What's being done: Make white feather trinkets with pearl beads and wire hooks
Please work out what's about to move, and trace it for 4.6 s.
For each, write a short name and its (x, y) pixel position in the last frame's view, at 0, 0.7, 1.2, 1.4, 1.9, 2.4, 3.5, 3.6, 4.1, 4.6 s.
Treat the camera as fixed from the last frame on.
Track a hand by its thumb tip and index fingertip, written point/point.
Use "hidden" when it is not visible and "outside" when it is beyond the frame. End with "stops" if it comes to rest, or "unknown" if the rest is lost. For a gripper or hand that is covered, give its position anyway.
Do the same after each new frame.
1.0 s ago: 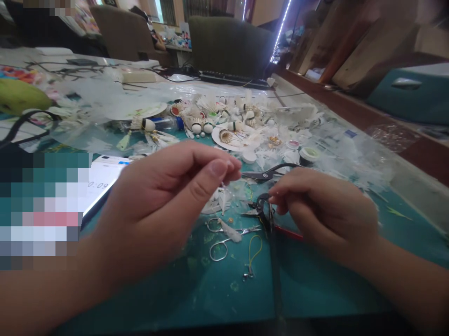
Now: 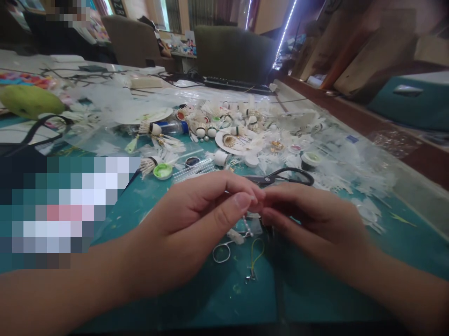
small pearl bead strip: (254, 202) (250, 215) (247, 224) (259, 213) hidden hidden (254, 214) stops
left hand: (253, 194)/(267, 212) (252, 197)/(266, 215) (250, 200)/(261, 216) (261, 215)/(263, 235) (264, 228)/(262, 245) (261, 227)/(255, 250) (259, 224)/(262, 238) (259, 225)/(263, 237) (255, 225)/(260, 240) (254, 226)/(257, 239)
right hand: (264, 210)/(247, 205) (261, 212)/(259, 191) (281, 174)/(266, 182) (288, 181)/(274, 181) (267, 224)/(255, 219) (271, 221)/(260, 230) (264, 212)/(257, 217) (263, 212)/(256, 217) stops

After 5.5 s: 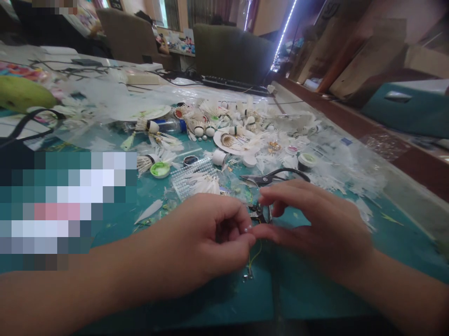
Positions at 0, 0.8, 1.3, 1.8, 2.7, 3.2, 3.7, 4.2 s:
small pearl bead strip: (248, 229) (239, 195) hidden hidden hidden hidden hidden hidden
blue-gray tweezers: hidden hidden hidden hidden hidden (250, 184) (248, 179) (265, 180)
fan-shaped white feather cluster: (207, 187) (207, 187) (207, 187) hidden hidden hidden hidden (246, 178)
left hand: (254, 242)/(242, 251) (257, 200)/(248, 210) (200, 136)/(207, 148) (245, 153)/(238, 161) (260, 186)/(253, 188) (241, 182)/(241, 191) (238, 180)/(238, 192) (241, 185)/(237, 200)
right hand: (254, 227)/(255, 200) (285, 197)/(284, 198) (285, 185)/(263, 175) (235, 203)/(217, 193) (235, 206)/(233, 215) (259, 188)/(254, 186) (257, 194)/(255, 198) (273, 179)/(268, 184)

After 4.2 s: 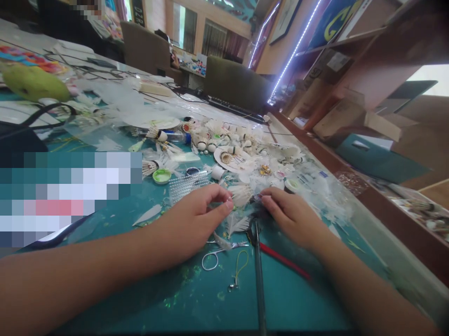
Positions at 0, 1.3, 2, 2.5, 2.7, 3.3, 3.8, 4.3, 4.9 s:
small pearl bead strip: hidden (244, 219) (243, 221) (243, 222) (243, 221) (243, 221) (243, 220) (234, 195) (229, 227)
blue-gray tweezers: (257, 198) (254, 217) (253, 222) (252, 224) (252, 222) (252, 224) (253, 224) (251, 227) (248, 223)
left hand: (240, 199)/(233, 212) (251, 223)/(248, 229) (248, 225)/(243, 236) (250, 225)/(245, 237) (249, 224)/(244, 237) (249, 225)/(242, 239) (249, 223)/(243, 236) (243, 204)/(235, 210) (225, 233)/(223, 243)
right hand: (264, 198)/(259, 202) (264, 226)/(253, 224) (261, 229)/(252, 228) (267, 229)/(253, 232) (273, 230)/(255, 232) (264, 231)/(253, 228) (268, 229)/(254, 229) (265, 233)/(252, 235) (261, 230)/(250, 232)

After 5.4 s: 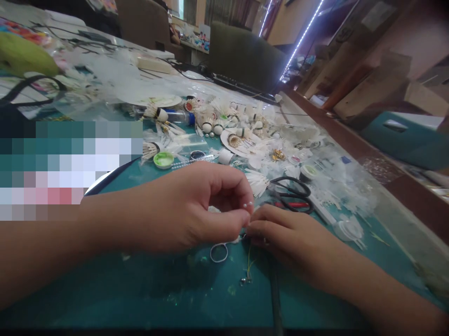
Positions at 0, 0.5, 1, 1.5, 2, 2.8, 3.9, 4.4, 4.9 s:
small pearl bead strip: (248, 204) (242, 179) (246, 188) (252, 196) (254, 200) (255, 211) (246, 205) (246, 211) (240, 209)
narrow white feather trinket with gold tip: (231, 236) (231, 236) hidden hidden hidden (267, 212) (264, 215) (262, 220) (260, 217)
left hand: (248, 224)/(245, 224) (248, 206)/(249, 195) (254, 195)/(250, 191) (255, 203)/(254, 200) (253, 209)/(257, 208) (258, 216)/(259, 213) (254, 212)/(254, 200) (257, 217)/(256, 198) (249, 216)/(255, 196)
right hand: (258, 239)/(246, 242) (260, 207)/(251, 189) (215, 270)/(214, 230) (224, 235)/(221, 231) (244, 227)/(234, 234) (273, 203)/(277, 191) (273, 215)/(276, 202) (270, 217)/(271, 206) (268, 216)/(269, 205)

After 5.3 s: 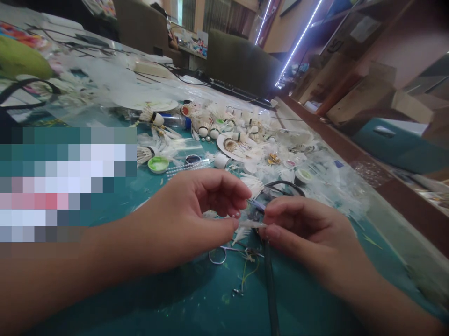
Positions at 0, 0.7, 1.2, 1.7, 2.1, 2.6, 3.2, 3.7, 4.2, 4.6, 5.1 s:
small pearl bead strip: (234, 217) (235, 215) (234, 211) (233, 208) (233, 207) (238, 209) (244, 216) (246, 217) (248, 218) (247, 219) (246, 211)
narrow white feather trinket with gold tip: (253, 225) (255, 226) (248, 216) (257, 229) (252, 233) (259, 225) (254, 221) (255, 221) (256, 220) (255, 221) (260, 213)
left hand: (243, 223)/(249, 205) (244, 219)/(249, 203) (242, 216)/(246, 198) (243, 213)/(242, 195) (244, 210)/(244, 196) (243, 216)/(247, 201) (249, 225)/(254, 204) (250, 233)/(253, 203) (253, 229)/(250, 201) (254, 230)/(247, 200) (257, 230)/(255, 194)
right hand: (258, 240)/(267, 215) (261, 227)/(267, 221) (268, 231)/(259, 231) (283, 222)/(267, 224) (274, 231)/(258, 228) (266, 216)/(269, 224) (260, 213)/(263, 226) (260, 214)/(264, 226) (259, 209)/(265, 225) (260, 210)/(264, 223) (264, 204)/(267, 217)

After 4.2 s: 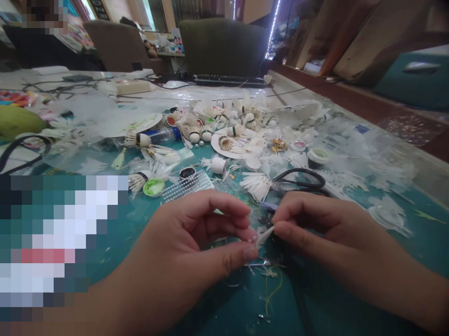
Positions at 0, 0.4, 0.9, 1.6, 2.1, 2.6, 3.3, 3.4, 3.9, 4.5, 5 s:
small pearl bead strip: (252, 239) (252, 241) (246, 234) (237, 224) (235, 225) (252, 246) (243, 235) hidden hidden hidden hidden
narrow white feather trinket with gold tip: (265, 234) (265, 233) (269, 224) (270, 225) (271, 227) (266, 234) (261, 229) (264, 234) (269, 257) (276, 252) (282, 248)
left hand: (261, 251)/(251, 218) (262, 253)/(247, 216) (264, 259)/(251, 213) (252, 231)/(244, 204) (253, 234)/(251, 214) (263, 258)/(257, 224) (252, 234)/(245, 207) (252, 235)/(250, 209) (264, 253)/(262, 220) (285, 309)/(247, 189) (268, 270)/(248, 201)
right hand: (266, 221)/(278, 237) (268, 221)/(277, 233) (269, 215)/(280, 225) (273, 218)/(279, 223) (272, 223)/(280, 228) (270, 223)/(277, 235) (273, 225)/(269, 219) (274, 234)/(265, 220) (276, 248)/(272, 253) (297, 250)/(289, 256) (290, 245)/(283, 254)

